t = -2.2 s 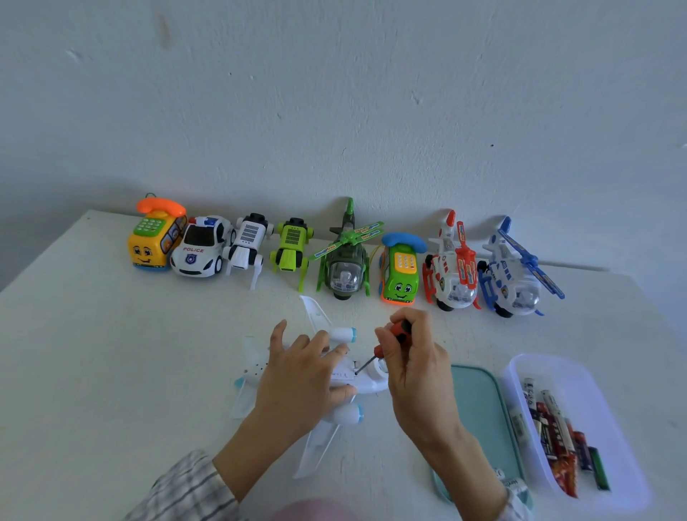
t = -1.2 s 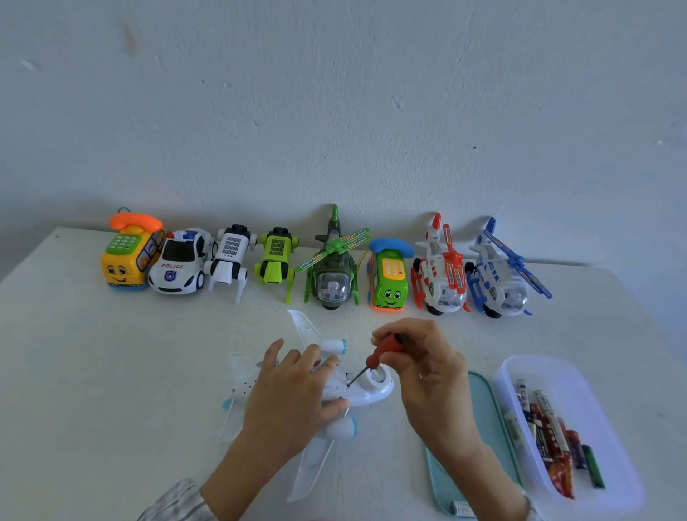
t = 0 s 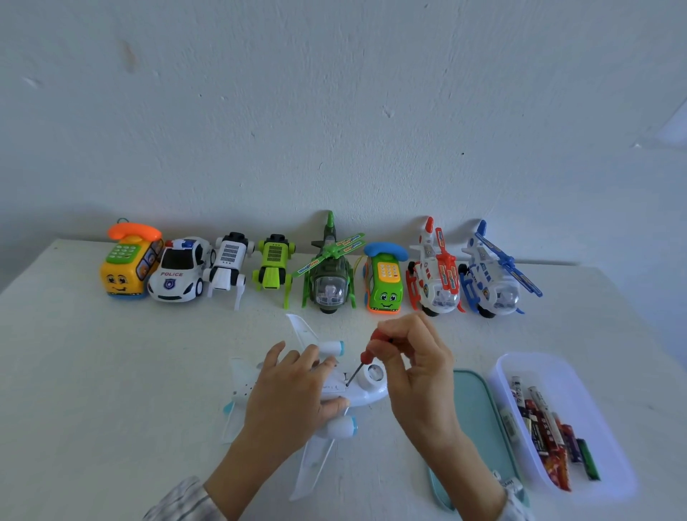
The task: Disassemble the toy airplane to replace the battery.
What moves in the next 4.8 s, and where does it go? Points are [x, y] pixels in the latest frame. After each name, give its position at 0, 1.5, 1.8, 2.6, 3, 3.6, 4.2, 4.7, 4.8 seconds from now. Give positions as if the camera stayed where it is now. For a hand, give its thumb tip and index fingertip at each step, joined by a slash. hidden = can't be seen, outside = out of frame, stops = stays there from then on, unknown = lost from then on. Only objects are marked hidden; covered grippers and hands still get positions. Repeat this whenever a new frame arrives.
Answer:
right hand: [374, 338]/[376, 336] [373, 340]/[375, 319] [387, 345]/[376, 328] [394, 345]/[386, 331] [378, 347]/[363, 336] [367, 350]/[376, 339] [361, 351]/[359, 347] [378, 348]/[371, 330] [373, 348]/[384, 333]

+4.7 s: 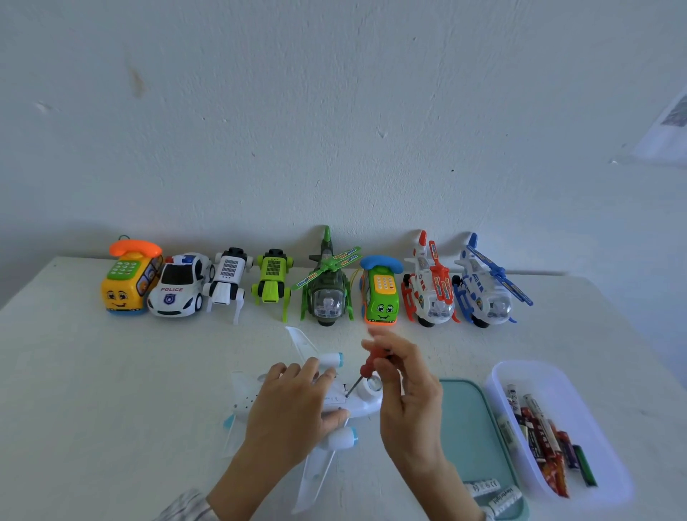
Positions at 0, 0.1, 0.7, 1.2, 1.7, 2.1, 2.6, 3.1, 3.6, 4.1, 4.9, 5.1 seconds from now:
red-handled screwdriver: [367, 370] [373, 367] [376, 369] [376, 369] [398, 360] [393, 367] [400, 366] [404, 364] [400, 380] [400, 379] [377, 385] [386, 378]
white battery cover: hidden hidden hidden hidden [331, 400] [331, 400] [332, 398] [331, 394] [361, 341] [366, 350] [375, 367] [375, 367]
left hand: [347, 410]/[326, 380] [347, 410]/[325, 380] [347, 410]/[326, 380] [347, 410]/[326, 380] [346, 413]/[327, 382] [347, 415]/[329, 385] [348, 434]/[333, 390] [348, 412]/[335, 386] [375, 346]/[368, 322] [368, 343]/[373, 328] [326, 428]/[320, 395] [325, 432]/[316, 384]
right hand: [377, 357]/[371, 339] [373, 356]/[383, 341] [383, 348]/[383, 344] [386, 345]/[382, 343] [402, 342]/[414, 335] [397, 350]/[407, 343] [412, 348]/[424, 342] [414, 348]/[426, 341] [409, 365]/[424, 355] [408, 368]/[426, 358] [371, 381]/[382, 366] [389, 362]/[406, 356]

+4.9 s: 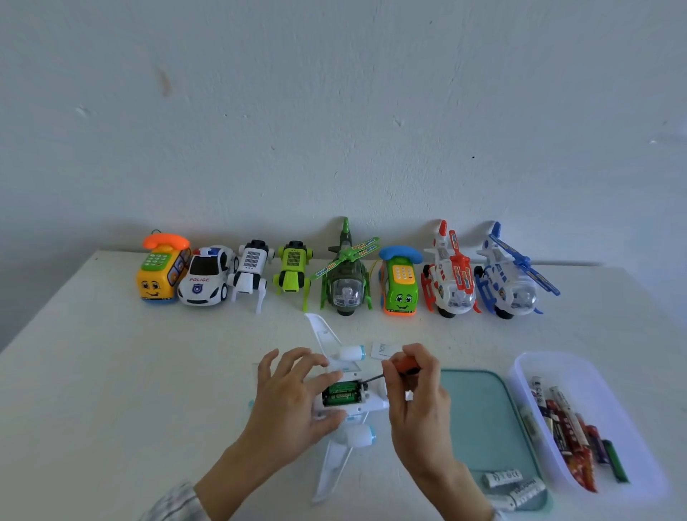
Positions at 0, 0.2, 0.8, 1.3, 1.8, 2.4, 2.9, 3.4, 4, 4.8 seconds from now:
white toy airplane: [335, 396] [335, 391] [354, 391] [357, 387] [361, 386] [364, 390] [361, 390] [364, 391] [361, 389] [361, 396]
red-handled screwdriver: [394, 371] [403, 364] [399, 386] [459, 358] [582, 390] [376, 350] [353, 343] [382, 331] [443, 361] [441, 366]
green battery: [341, 387] [341, 387] [364, 381] [426, 362] [555, 410] [546, 386] stops
green battery: [342, 397] [342, 397] [342, 397] [342, 397] [342, 397] [342, 397] [342, 397] [362, 393] [413, 343] [567, 426]
left hand: [345, 412]/[339, 381] [343, 416]/[335, 371] [364, 414]/[348, 370] [364, 409]/[350, 368] [370, 409]/[357, 367] [371, 411]/[362, 363] [370, 410]/[356, 376] [369, 415]/[359, 368] [368, 413]/[359, 368] [368, 424]/[357, 381]
right hand: [387, 366]/[398, 351] [406, 349]/[422, 343] [387, 389]/[381, 396] [433, 364]/[448, 366] [567, 400]/[586, 402] [364, 330]/[376, 331] [333, 341]/[347, 340] [354, 306]/[369, 313] [410, 352]/[425, 346] [426, 337]/[451, 355]

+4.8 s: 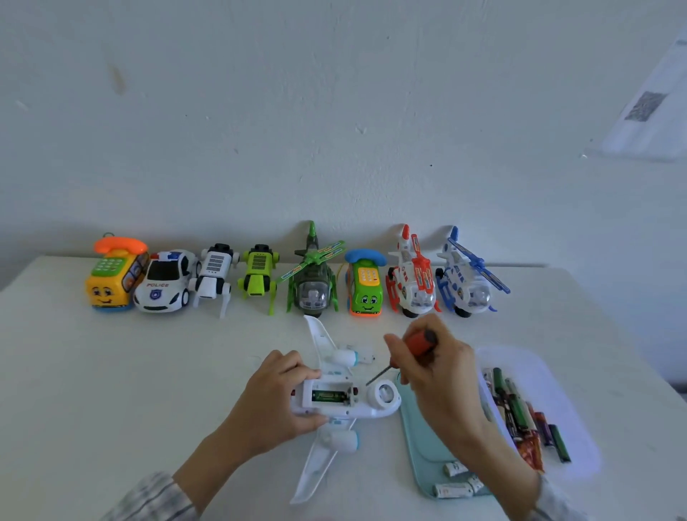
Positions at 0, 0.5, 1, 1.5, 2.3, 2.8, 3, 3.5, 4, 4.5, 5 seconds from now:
white toy airplane: [326, 396] [325, 396] [328, 394] [325, 394] [329, 393] [335, 406] stops
red-handled screwdriver: [399, 360] [370, 373] [403, 375] [377, 409] [436, 344] [422, 359] stops
green battery: [330, 396] [330, 396] [335, 389] [337, 394] [493, 374] stops
white battery: [457, 467] [457, 467] [457, 467] [457, 467] [457, 467] [457, 467] [457, 467] [454, 443] [361, 406] [340, 406] [337, 409]
left hand: [333, 423]/[322, 381] [334, 421]/[323, 379] [336, 417]/[325, 374] [333, 418]/[325, 376] [335, 418]/[323, 378] [340, 434]/[330, 392] [339, 442]/[329, 400] [342, 443]/[330, 398] [341, 437]/[331, 392] stops
right hand: [385, 333]/[409, 349] [358, 358]/[374, 372] [412, 358]/[412, 373] [336, 383]/[343, 386] [431, 346]/[418, 330] [430, 383]/[418, 366] [457, 455]/[441, 447] [445, 440]/[426, 421] [350, 406]/[355, 407] [351, 406]/[354, 425] [347, 414]/[354, 435]

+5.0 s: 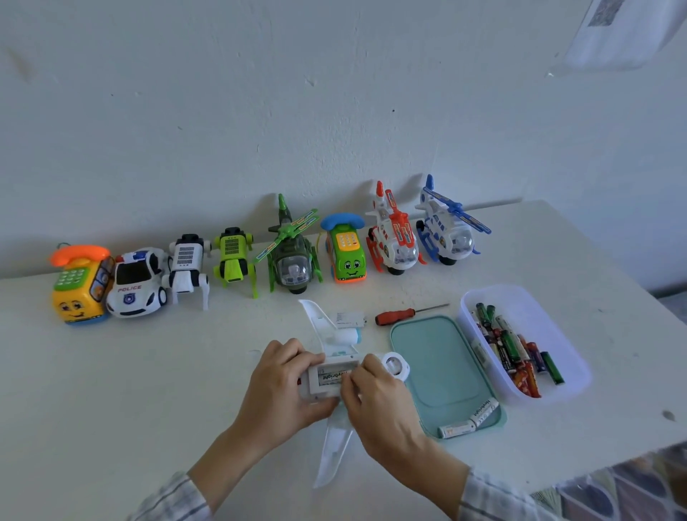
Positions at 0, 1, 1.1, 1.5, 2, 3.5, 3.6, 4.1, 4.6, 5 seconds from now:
white battery: [456, 430] [455, 429] [455, 428] [416, 381] [335, 371] stops
white battery: [484, 413] [484, 413] [484, 413] [484, 413] [484, 413] [484, 413] [481, 411] [429, 356] [395, 345] [340, 367]
right hand: [346, 378]/[355, 396] [448, 433]/[436, 412] [445, 431]/[436, 417] [418, 378]/[402, 366] [356, 400]/[349, 390] [454, 385]/[442, 379] [481, 398]/[457, 403] [431, 364]/[416, 348] [390, 347]/[394, 329] [332, 372]/[341, 375]

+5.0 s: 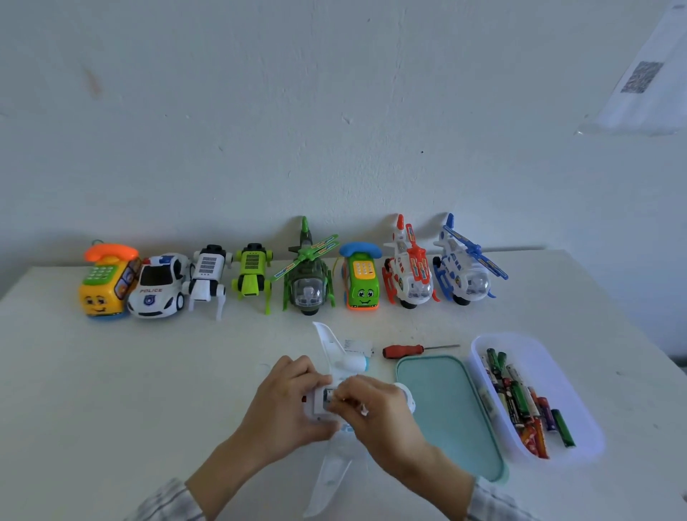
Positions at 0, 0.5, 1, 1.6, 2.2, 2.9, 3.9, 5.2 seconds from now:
red-handled screwdriver: [420, 349] [420, 349] [420, 349] [420, 349] [420, 349] [420, 349] [417, 352] [394, 371]
white battery cover: [360, 348] [360, 348] [360, 348] [370, 333] [344, 395] [343, 396] [344, 398] [346, 404]
left hand: [344, 430]/[338, 388] [340, 426]/[338, 384] [350, 429]/[339, 380] [351, 431]/[339, 382] [348, 426]/[336, 377] [349, 426]/[337, 377] [342, 429]/[367, 407] [349, 421]/[361, 409]
right hand: [335, 402]/[344, 407] [334, 416]/[329, 415] [364, 336]/[361, 333] [373, 335]/[367, 323] [363, 402]/[352, 395] [364, 431]/[352, 419] [405, 353]/[403, 343] [383, 369]/[408, 337]

